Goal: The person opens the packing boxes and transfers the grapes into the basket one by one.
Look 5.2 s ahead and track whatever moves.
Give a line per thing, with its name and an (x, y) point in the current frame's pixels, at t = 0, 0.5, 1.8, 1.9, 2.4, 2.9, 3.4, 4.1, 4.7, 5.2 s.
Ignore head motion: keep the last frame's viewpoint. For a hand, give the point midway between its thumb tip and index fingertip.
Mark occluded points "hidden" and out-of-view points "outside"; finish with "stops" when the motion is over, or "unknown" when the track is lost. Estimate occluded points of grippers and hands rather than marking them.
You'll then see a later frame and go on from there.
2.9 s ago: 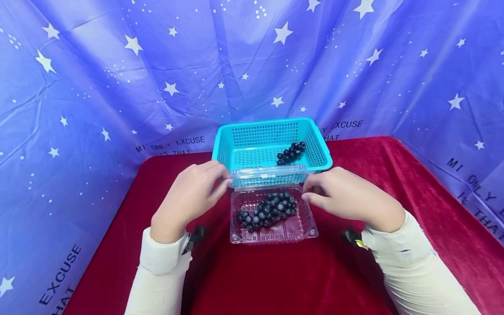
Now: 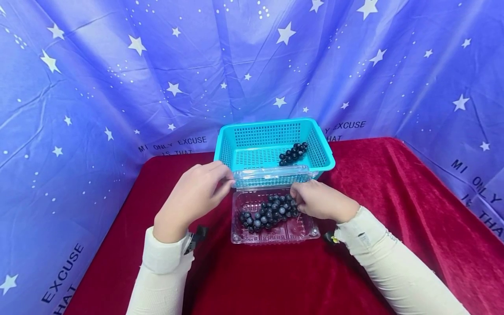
bunch of dark grapes: (271, 213) (272, 214) (273, 218) (273, 219) (274, 222) (275, 222) (277, 221) (281, 218) (286, 216) (290, 211)
right hand: (305, 204) (306, 207) (306, 206) (305, 206) (301, 207) (299, 207) (299, 205) (300, 202) (304, 196) (307, 191)

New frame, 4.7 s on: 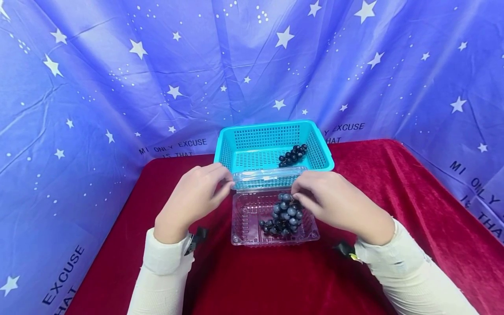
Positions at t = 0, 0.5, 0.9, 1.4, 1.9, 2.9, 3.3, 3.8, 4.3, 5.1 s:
bunch of dark grapes: (285, 216) (289, 212) (291, 209) (297, 205) (303, 201) (318, 190) (327, 185) (335, 179) (340, 172) (342, 158)
right hand: (303, 197) (306, 192) (308, 190) (314, 186) (320, 182) (341, 170) (350, 164) (359, 156) (367, 147) (374, 132)

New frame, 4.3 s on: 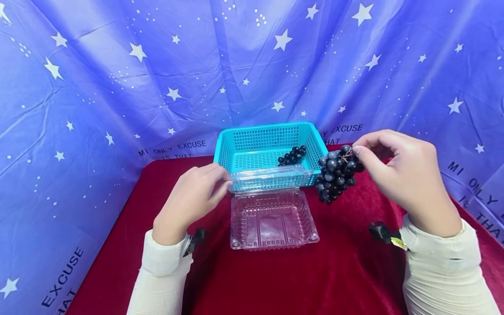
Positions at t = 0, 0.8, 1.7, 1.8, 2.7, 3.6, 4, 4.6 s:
bunch of dark grapes: (338, 172) (339, 158) (331, 141) (331, 140) (324, 131) (310, 143) (307, 147) (301, 152)
right hand: (365, 148) (371, 133) (364, 113) (364, 111) (352, 102) (333, 116) (329, 125) (320, 135)

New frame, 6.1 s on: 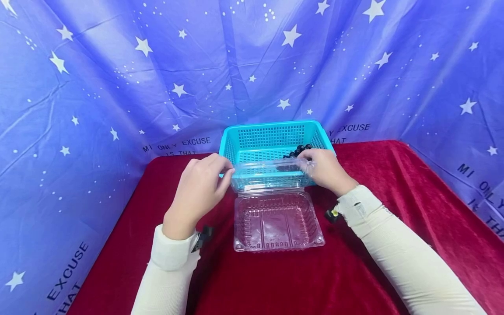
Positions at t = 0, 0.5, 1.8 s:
right hand: (304, 162) (303, 164) (311, 154)

